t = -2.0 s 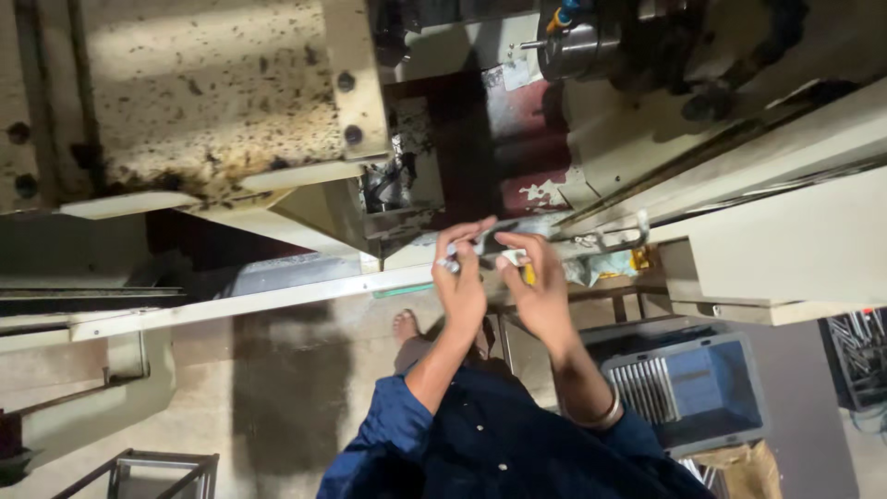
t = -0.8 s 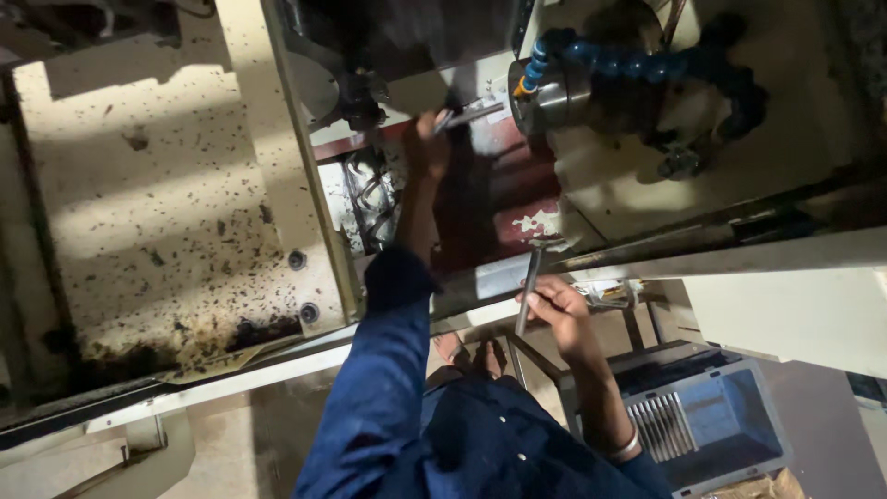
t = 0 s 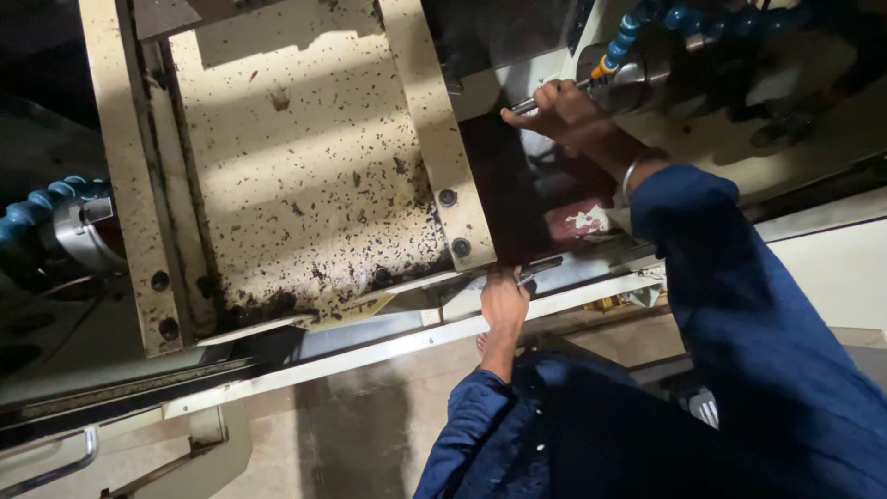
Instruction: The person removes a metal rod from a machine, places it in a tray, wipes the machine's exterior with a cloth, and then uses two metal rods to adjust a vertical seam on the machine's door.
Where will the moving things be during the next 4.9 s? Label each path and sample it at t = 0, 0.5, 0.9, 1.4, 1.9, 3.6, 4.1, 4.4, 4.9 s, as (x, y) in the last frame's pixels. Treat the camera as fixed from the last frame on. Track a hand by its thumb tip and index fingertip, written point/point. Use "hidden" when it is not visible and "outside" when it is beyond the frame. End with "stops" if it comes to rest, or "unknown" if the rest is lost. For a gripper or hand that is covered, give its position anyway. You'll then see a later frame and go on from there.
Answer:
steel rod: (549, 98) (551, 104) (574, 93) (570, 97) (566, 99) hidden hidden hidden hidden
steel rod: (538, 266) (530, 269) (526, 278) (526, 281) (514, 274) hidden hidden (506, 417) (510, 421)
steel rod: (518, 276) (519, 278) (518, 279) (516, 277) (480, 281) outside (110, 432) (230, 412) (331, 399)
sliding machine door with red warning labels: (55, 450) (55, 450) (55, 450) (55, 450) (55, 450) (91, 419) (63, 391) (94, 348) (197, 303)
sliding machine door with yellow labels: (811, 225) (811, 225) (811, 225) (811, 225) (811, 225) hidden (644, 259) (590, 272) (504, 302)
left hand: (521, 275)/(515, 267) (517, 264)/(509, 270) (514, 266)/(507, 272) (513, 263)/(506, 268) (480, 272)/(481, 269) outside (106, 418)/(79, 401) (238, 391)/(242, 377) (345, 385)/(347, 362)
right hand: (546, 125)/(494, 113) (529, 111)/(493, 98) (556, 103)/(542, 53) (546, 114)/(536, 71) (518, 280)/(524, 242) (706, 242)/(720, 257) (624, 259)/(617, 263) (514, 329)/(512, 329) (414, 372)/(416, 372)

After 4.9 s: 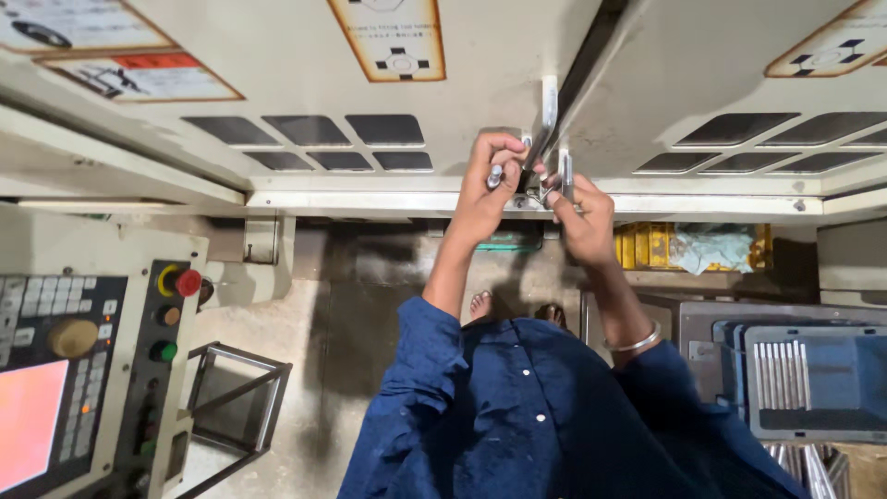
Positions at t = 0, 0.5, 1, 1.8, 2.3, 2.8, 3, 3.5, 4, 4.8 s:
steel rod: (627, 257) (603, 285) (694, 387) (751, 470) (660, 439) (726, 458) (729, 454) (740, 470) outside (739, 464)
steel rod: (495, 176) (534, 279) (681, 390) (734, 463) (650, 439) (703, 454) (709, 455) (719, 468) outside (718, 462)
sliding machine door with red warning labels: (346, 90) (312, 141) stops
sliding machine door with yellow labels: (741, 90) (713, 139) (713, 139) (713, 139) hidden hidden hidden hidden hidden hidden
small metal gauge block: hidden hidden hidden (631, 364) (571, 407) (692, 433) (703, 446) (727, 454) (710, 412) (731, 449)
left hand: (519, 161)/(519, 146) (543, 257)/(548, 259) (657, 330)/(644, 329) (637, 357)/(641, 355) (572, 386)/(577, 379) (724, 408)/(720, 405) (740, 423)/(733, 418) (747, 443)/(760, 435) (731, 411)/(731, 401) (756, 444)/(753, 431)
right hand: (553, 196)/(550, 201) (594, 282)/(586, 279) (685, 384)/(669, 383) (744, 478)/(726, 493) (650, 441)/(645, 431) (719, 465)/(712, 472) (723, 466)/(719, 477) (729, 474)/(721, 473) (750, 496)/(752, 494) (724, 462)/(717, 463)

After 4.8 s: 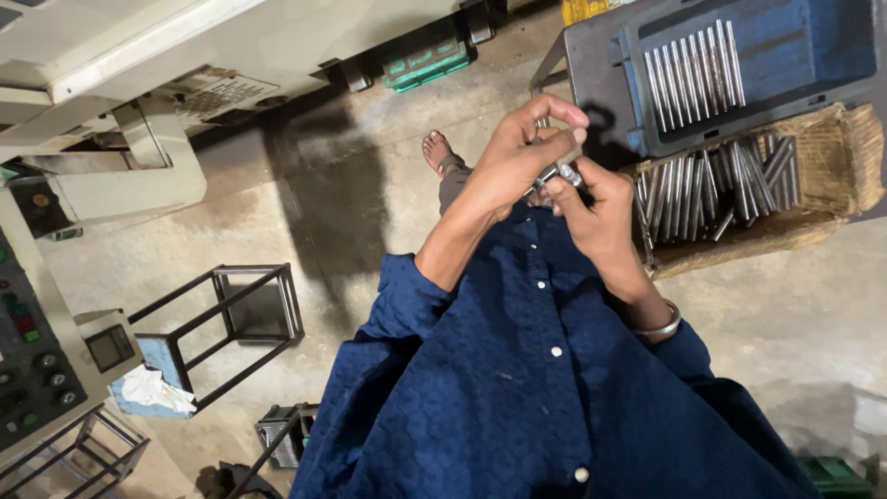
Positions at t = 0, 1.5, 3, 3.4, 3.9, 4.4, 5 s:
steel rod: (568, 173) (564, 170) (615, 143) (618, 178) (611, 202) (629, 174) (792, 31)
steel rod: (545, 180) (537, 171) (584, 142) (604, 164) (605, 185) (616, 162) (785, 26)
small metal gauge block: (552, 159) (529, 148) (510, 140) (552, 198) (555, 218) (559, 199) (587, 92)
left hand: (574, 141)/(576, 128) (560, 109)/(553, 104) (541, 91)/(539, 86) (614, 186)/(592, 138) (615, 213)/(592, 169) (616, 196)/(595, 151) (582, 95)/(587, 89)
right hand: (546, 177)/(550, 183) (542, 180)/(537, 188) (584, 149)/(576, 148) (581, 145)/(599, 131) (564, 154)/(582, 141) (596, 153)/(597, 123) (770, 41)/(783, 26)

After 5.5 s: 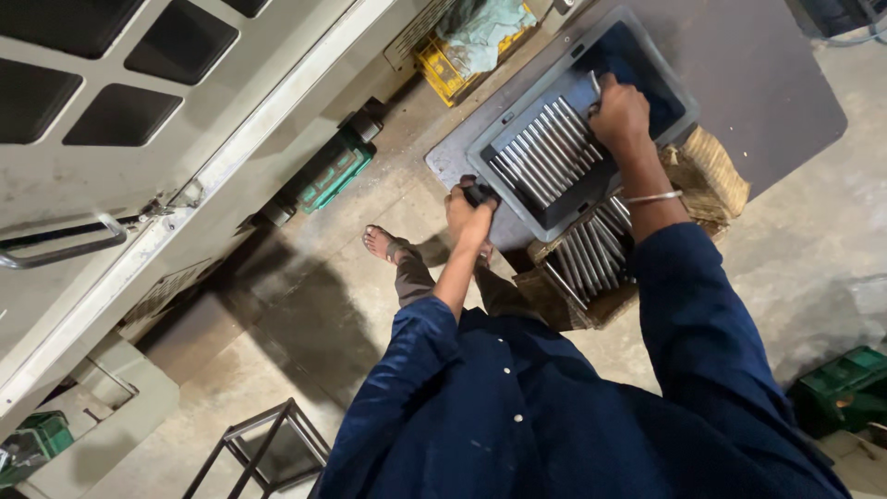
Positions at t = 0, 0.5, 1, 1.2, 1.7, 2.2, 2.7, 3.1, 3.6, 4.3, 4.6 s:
steel rod: (597, 89) (592, 100) (586, 113) (584, 119) (584, 119) (584, 119) hidden hidden hidden hidden hidden
steel rod: (593, 108) (586, 115) (578, 122) (574, 125) (574, 125) (574, 125) hidden hidden hidden hidden hidden
left hand: (496, 197)/(470, 179) (515, 191)/(491, 183) (514, 192)/(492, 182) (512, 194)/(490, 186) (498, 209)/(494, 216) (426, 267)/(429, 264) (365, 384)/(372, 384) (408, 482)/(422, 478) outside/(344, 490) outside outside
right hand: (592, 104)/(599, 86) (557, 124)/(545, 92) (568, 126)/(555, 94) (574, 126)/(573, 100) (575, 255)/(574, 246) (523, 257)/(520, 246) (444, 285)/(439, 275) (381, 395)/(374, 381) (359, 473)/(354, 464) outside outside

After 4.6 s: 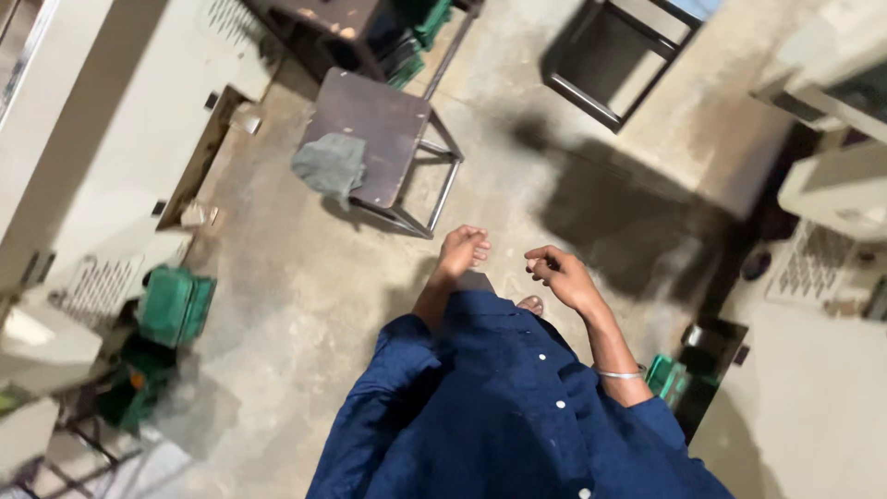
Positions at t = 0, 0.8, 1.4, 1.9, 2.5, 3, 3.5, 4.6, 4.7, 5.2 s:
grey cloth: (330, 165) (327, 157) (339, 154) (442, 166) (583, 248) (756, 354) (848, 412) outside outside outside
left hand: (488, 225)/(490, 227) (334, 144)/(318, 151) (320, 121)/(332, 133) (440, 146)/(461, 171) (571, 211)/(577, 229) (756, 346)/(756, 347) (886, 430)/(857, 417) outside outside outside
right hand: (535, 267)/(528, 259) (430, 182)/(427, 184) (428, 166)/(427, 168) (454, 156)/(460, 140) (598, 249)/(611, 235) (730, 364)/(766, 355) (799, 412)/(822, 409) (778, 484)/outside (773, 476)/(809, 494) outside

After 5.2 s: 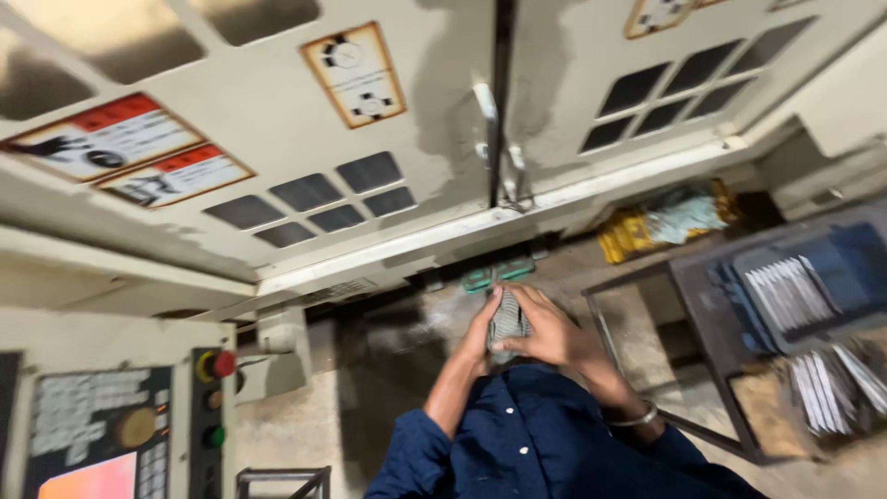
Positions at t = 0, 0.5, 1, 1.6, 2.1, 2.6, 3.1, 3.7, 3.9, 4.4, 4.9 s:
sliding machine door with red warning labels: (291, 139) (291, 139) (291, 139) (291, 139) (291, 139) (291, 139) (291, 139) (291, 139) (311, 161) (288, 151) (274, 150)
sliding machine door with yellow labels: (651, 69) (651, 69) (651, 69) (651, 69) (651, 69) (651, 69) (651, 69) (651, 69) (634, 75) (651, 46) (658, 28)
grey cloth: (507, 322) (625, 318) (733, 342) (737, 314) (756, 304) (755, 315) (777, 331) (774, 309) stops
blue plastic tray: (811, 284) (811, 284) (811, 284) (831, 288) (854, 272) (861, 269) (836, 266) stops
left hand: (495, 291)/(518, 295) (522, 306)/(540, 316) (532, 291)/(542, 301) (570, 260)/(578, 270) (564, 268)/(573, 277) (560, 270)/(569, 280) (558, 279)/(566, 287) (486, 211)/(478, 207) (505, 159)/(479, 137) (503, 134)/(497, 146) (502, 134)/(496, 137)
right hand: (498, 344)/(502, 281) (617, 320)/(630, 300) (735, 336)/(762, 334) (763, 311)/(750, 304) (779, 301)/(769, 291) (748, 309)/(772, 313) (706, 318)/(740, 307) (564, 252)/(568, 217) (505, 212)/(524, 167) (498, 167)/(486, 164) (493, 173)/(484, 172)

